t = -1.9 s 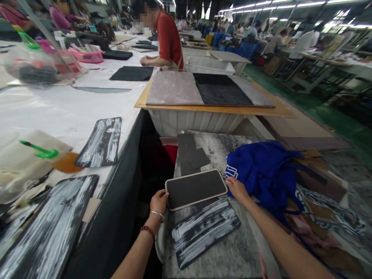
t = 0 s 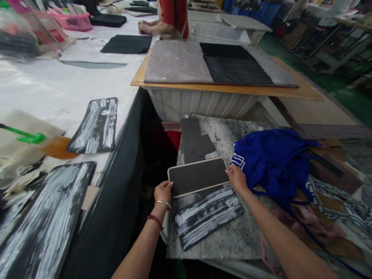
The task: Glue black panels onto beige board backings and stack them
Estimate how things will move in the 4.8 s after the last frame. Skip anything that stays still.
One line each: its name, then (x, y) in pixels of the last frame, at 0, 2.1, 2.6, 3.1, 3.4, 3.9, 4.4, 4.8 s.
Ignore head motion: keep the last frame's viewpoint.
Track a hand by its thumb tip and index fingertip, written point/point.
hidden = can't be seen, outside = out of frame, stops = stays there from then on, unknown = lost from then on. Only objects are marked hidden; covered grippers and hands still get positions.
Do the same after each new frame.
black panel with beige backing: (199, 177) (178, 191) (178, 191) hidden hidden hidden hidden hidden
black glue-coated panel: (209, 215) outside hidden hidden hidden hidden hidden hidden

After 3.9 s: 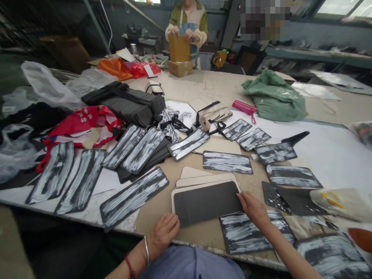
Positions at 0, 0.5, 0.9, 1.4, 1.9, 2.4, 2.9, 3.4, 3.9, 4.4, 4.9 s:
black glue-coated panel: (208, 203) (206, 201) (205, 201) (206, 201) (207, 199) (204, 200) (198, 199) (203, 198) (208, 191) (193, 195) (196, 197)
beige backing board: (206, 199) (206, 199) (206, 199) (211, 199) (207, 198) (211, 195) (206, 192) (206, 187) (219, 175) (205, 187) (203, 186)
left hand: (176, 226)/(181, 223) (175, 221)/(180, 219) (170, 220)/(171, 209) (176, 206)/(173, 209) (174, 205)/(173, 202) (183, 201)/(181, 203) (175, 197)/(174, 199) (184, 197)/(182, 195) (191, 183)/(189, 184) (179, 186)/(176, 182) (174, 194)/(173, 194)
right hand: (238, 196)/(241, 201) (235, 195)/(239, 199) (235, 194)/(238, 197) (235, 195)/(238, 198) (235, 195)/(237, 198) (235, 194)/(237, 197) (237, 198)/(235, 199) (240, 197)/(236, 194) (192, 225)/(184, 210) (199, 206)/(195, 197) (232, 193)/(227, 197)

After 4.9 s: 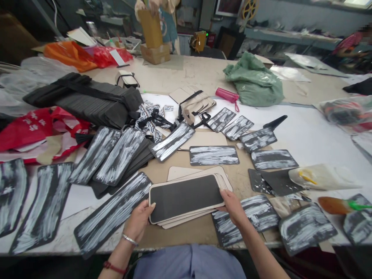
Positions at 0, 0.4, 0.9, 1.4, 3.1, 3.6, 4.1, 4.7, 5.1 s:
black glue-coated panel: (186, 198) (185, 197) (185, 198) (187, 195) (186, 195) (186, 195) (186, 195) (199, 209) (226, 252)
beige backing board: (186, 198) (185, 198) (185, 198) (187, 196) (186, 195) (186, 196) (186, 196) (199, 210) (230, 257)
left hand: (159, 203)/(159, 201) (158, 201)/(160, 200) (158, 201)/(160, 199) (157, 199)/(160, 196) (155, 195)/(158, 199) unknown
right hand: (221, 189)/(217, 193) (219, 189)/(218, 194) (217, 190)/(217, 194) (217, 191)/(219, 196) (216, 190)/(220, 198) (217, 191)/(217, 195) (217, 191)/(216, 194) (241, 221)/(238, 222) outside

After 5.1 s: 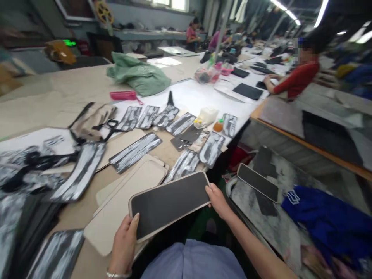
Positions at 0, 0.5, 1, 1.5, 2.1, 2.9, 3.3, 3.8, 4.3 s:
black glue-coated panel: (170, 205) (257, 203) (257, 203) (255, 202) stops
beige backing board: (170, 205) (257, 204) (257, 203) (255, 203) stops
left hand: (142, 213)/(145, 209) (242, 188)/(236, 192) (243, 188)/(238, 191) (242, 189)/(238, 190) (241, 190)/(237, 190) (240, 191)/(236, 190) (241, 191)/(236, 190) (241, 188)/(238, 189) (239, 192)/(236, 192)
right hand: (207, 188)/(208, 192) (283, 218)/(279, 221) (280, 220)/(277, 225) (276, 221)/(276, 226) (275, 222)/(274, 226) (274, 222)/(272, 225) stops

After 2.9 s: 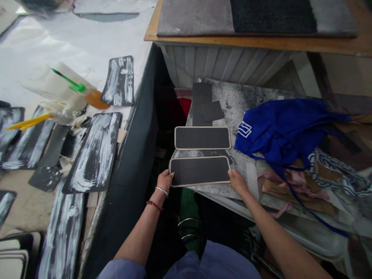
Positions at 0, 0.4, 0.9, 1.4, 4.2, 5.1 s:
black glue-coated panel: (5, 205) (5, 205) (5, 205) (5, 205) (5, 205) (15, 218)
left hand: (177, 172)/(175, 173) (177, 172)/(175, 172) (176, 169)/(175, 171) (176, 175)/(172, 179) outside unknown
right hand: (229, 172)/(228, 176) (229, 171)/(227, 174) (229, 172)/(227, 175) (229, 172)/(227, 175) outside outside/(0, 188)

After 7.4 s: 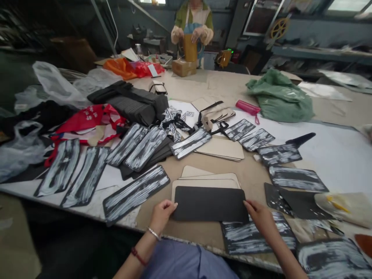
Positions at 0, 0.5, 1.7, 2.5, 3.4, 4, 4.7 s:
black glue-coated panel: (210, 204) (208, 197) (207, 197) (205, 196) stops
left hand: (178, 204)/(173, 211) (177, 197)/(172, 204) (175, 198)/(172, 204) (176, 197)/(173, 199) (175, 196)/(171, 200) (178, 195)/(171, 200) (180, 194)/(172, 201)
right hand: (245, 203)/(243, 204) (238, 193)/(238, 189) (235, 192)/(237, 189) (236, 192)/(237, 189) (233, 190)/(235, 188) (194, 209)/(196, 191) (235, 198)/(236, 192)

